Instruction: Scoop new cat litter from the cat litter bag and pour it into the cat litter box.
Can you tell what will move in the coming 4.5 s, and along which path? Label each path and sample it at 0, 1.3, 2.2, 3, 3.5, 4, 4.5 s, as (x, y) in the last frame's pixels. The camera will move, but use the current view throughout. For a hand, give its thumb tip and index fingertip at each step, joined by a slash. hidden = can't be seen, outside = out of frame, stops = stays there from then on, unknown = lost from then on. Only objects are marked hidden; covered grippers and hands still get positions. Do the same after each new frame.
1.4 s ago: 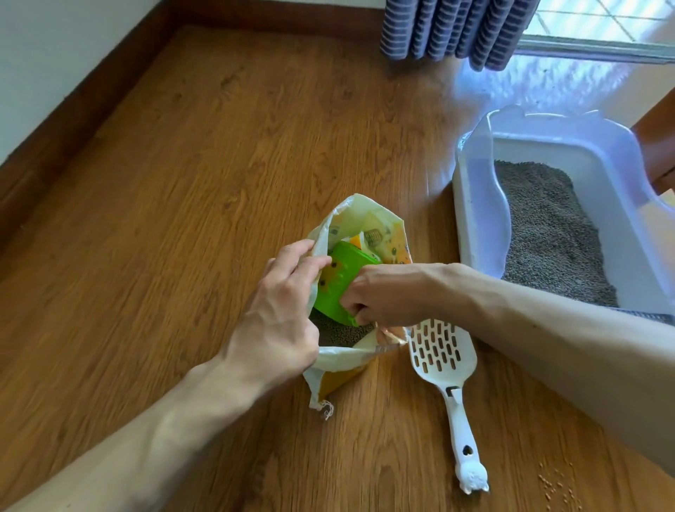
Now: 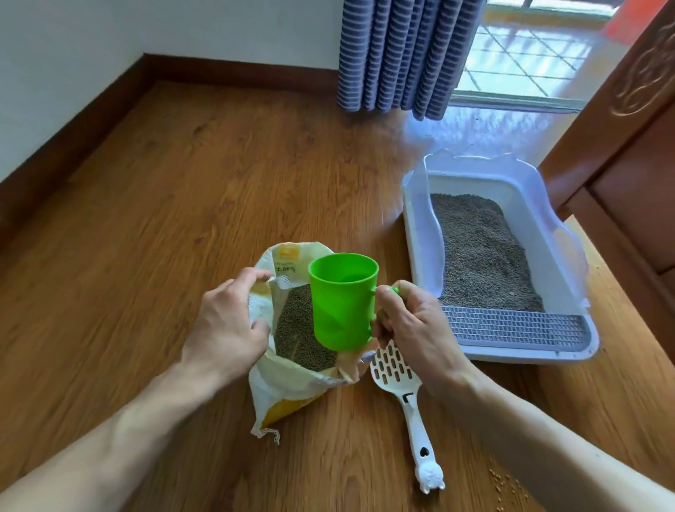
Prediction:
green plastic cup: (343, 302) (518, 246) (540, 219) (540, 225) (389, 223) (321, 287) (314, 279)
white and yellow cat litter bag: (301, 338) (322, 313) (322, 313) (322, 313) (322, 313) (307, 319) (307, 312)
left hand: (258, 319)/(271, 271) (420, 248)/(412, 214) (439, 253)/(432, 223) (386, 260)/(374, 230) (303, 270)/(289, 247) (281, 297)/(280, 277) (266, 291)/(278, 272)
right hand: (377, 284)/(389, 314) (537, 245)/(534, 253) (555, 274)/(546, 274) (543, 287)/(538, 287) (389, 260)/(397, 268) (329, 314)/(343, 327) (327, 325)/(331, 322)

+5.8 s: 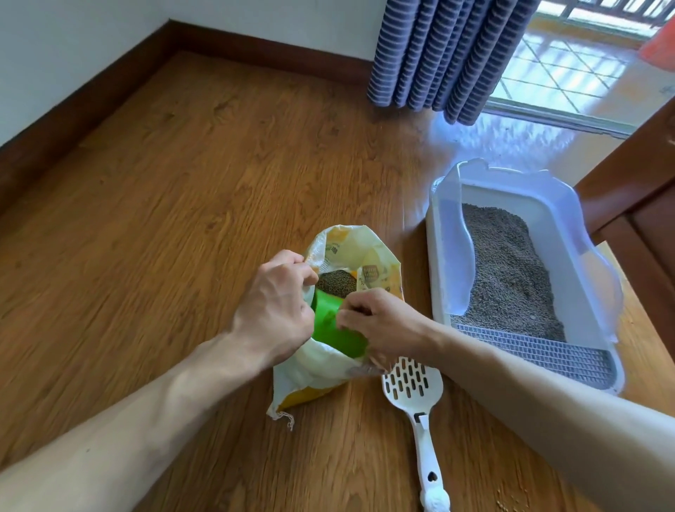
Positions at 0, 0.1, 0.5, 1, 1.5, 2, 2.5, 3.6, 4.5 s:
green plastic cup: (337, 324) (342, 316) (359, 299) (419, 269) (529, 271) (588, 290) (584, 263) (578, 238) (524, 214)
left hand: (297, 297)/(313, 275) (297, 299)/(311, 275) (295, 300)/(310, 274) (318, 301)/(319, 273) (389, 302)/(377, 273) (447, 286)/(444, 253) (449, 272)/(447, 245) (421, 267)/(419, 240) (357, 275)/(344, 248)
right hand: (334, 317)/(341, 333) (351, 302)/(355, 322) (399, 286)/(394, 306) (463, 283)/(452, 303) (558, 284)/(544, 302) (618, 296)/(610, 308) (591, 274)/(590, 280) (575, 289)/(577, 296) (535, 229)/(528, 230)

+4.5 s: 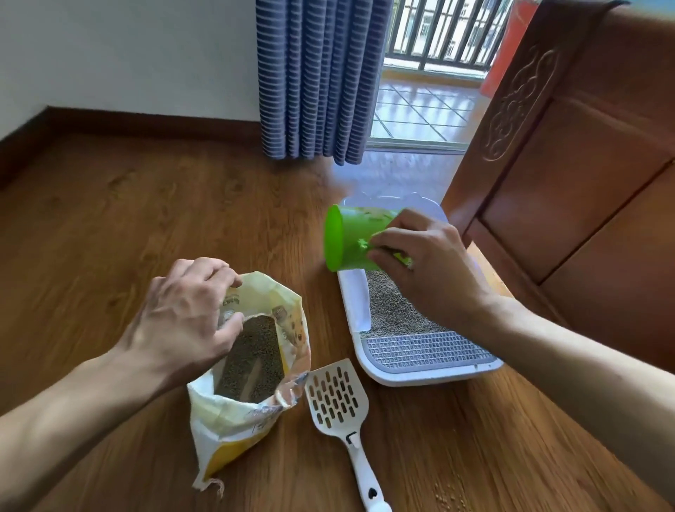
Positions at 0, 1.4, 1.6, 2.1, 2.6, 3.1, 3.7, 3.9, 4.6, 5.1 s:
green plastic cup: (361, 238) (245, 358) (243, 361) (244, 355) (244, 335) (262, 349) outside hidden hidden hidden
white and yellow cat litter bag: (248, 375) (239, 374) (239, 373) (246, 369) (247, 349) (260, 362) outside hidden hidden hidden
left hand: (243, 318)/(234, 296) (208, 339)/(209, 319) (211, 340)/(213, 321) (205, 326)/(194, 319) (180, 305)/(168, 329) (196, 317)/(183, 337) outside unknown
right hand: (373, 248)/(372, 249) (249, 334)/(260, 349) (249, 338)/(265, 347) (292, 346)/(311, 352) (305, 305)/(321, 326) (318, 317)/(331, 336) outside unknown

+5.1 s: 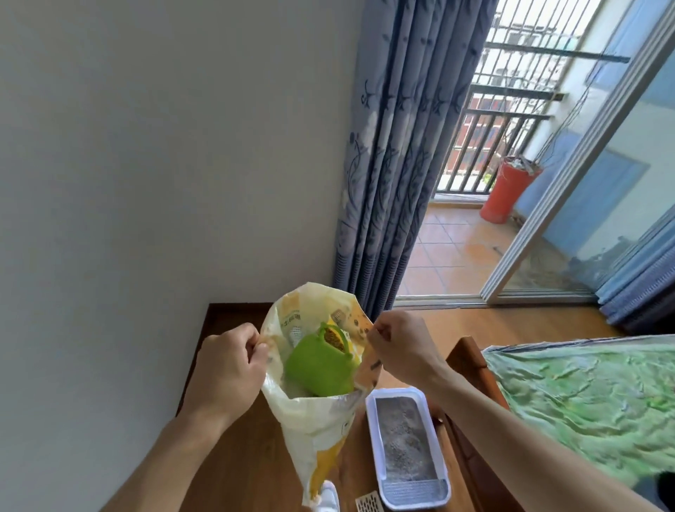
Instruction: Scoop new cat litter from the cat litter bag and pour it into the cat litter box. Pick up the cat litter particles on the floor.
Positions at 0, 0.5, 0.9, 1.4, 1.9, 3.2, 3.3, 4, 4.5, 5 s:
green plastic cup: (321, 362) (265, 279) (234, 256) (217, 243) (223, 264) (219, 348) stops
white and yellow cat litter bag: (320, 380) (264, 292) (233, 266) (216, 251) (223, 270) (218, 350) stops
left hand: (262, 342)/(255, 361) (225, 267)/(222, 274) (194, 245)/(190, 249) (185, 240)/(180, 239) (196, 262)/(195, 261) (200, 352)/(199, 349) (200, 351)/(197, 349) (204, 277)/(197, 277) (206, 195)/(197, 197) (239, 179)/(238, 175)
right hand: (377, 332)/(379, 346) (297, 257)/(302, 265) (258, 232)/(264, 238) (240, 232)/(238, 232) (241, 253)/(242, 254) (235, 347)/(236, 344) (236, 344)/(236, 342) (230, 273)/(233, 270) (232, 191)/(235, 188) (277, 188)/(284, 185)

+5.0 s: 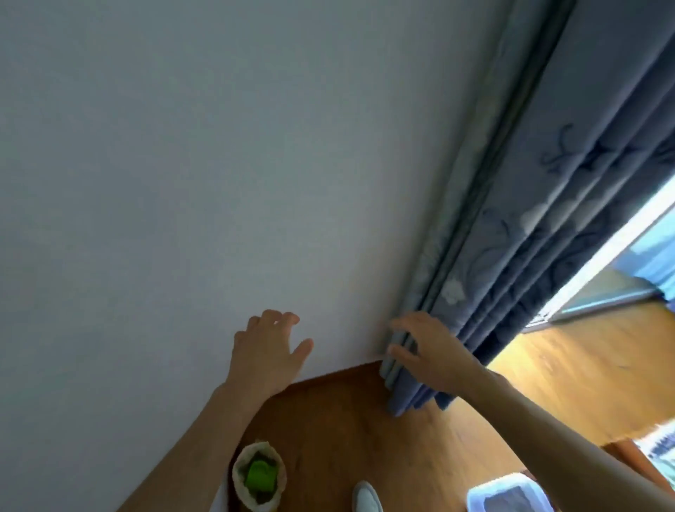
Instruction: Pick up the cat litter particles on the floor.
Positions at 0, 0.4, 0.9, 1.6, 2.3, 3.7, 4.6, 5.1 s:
left hand: (312, 334)/(299, 314) (509, 406)/(486, 370) outside outside unknown
right hand: (388, 342)/(388, 321) (654, 497)/(654, 463) outside unknown

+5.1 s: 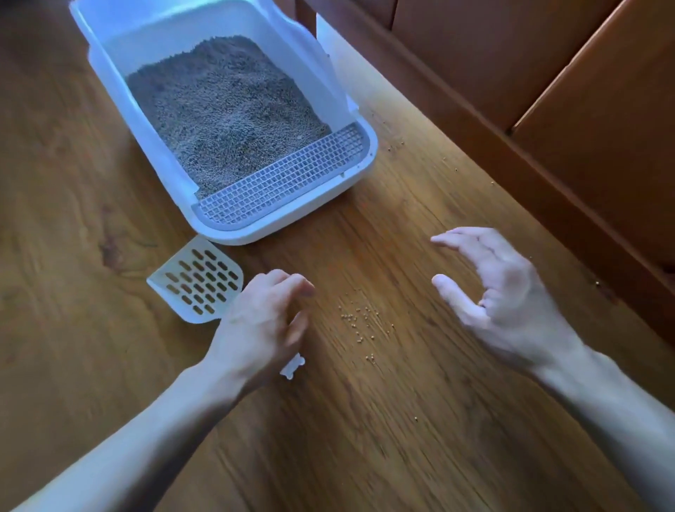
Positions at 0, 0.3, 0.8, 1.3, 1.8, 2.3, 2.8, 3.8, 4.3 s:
pinch of cat litter pellets: hidden hidden hidden hidden hidden hidden (458, 356) (466, 355) (444, 363)

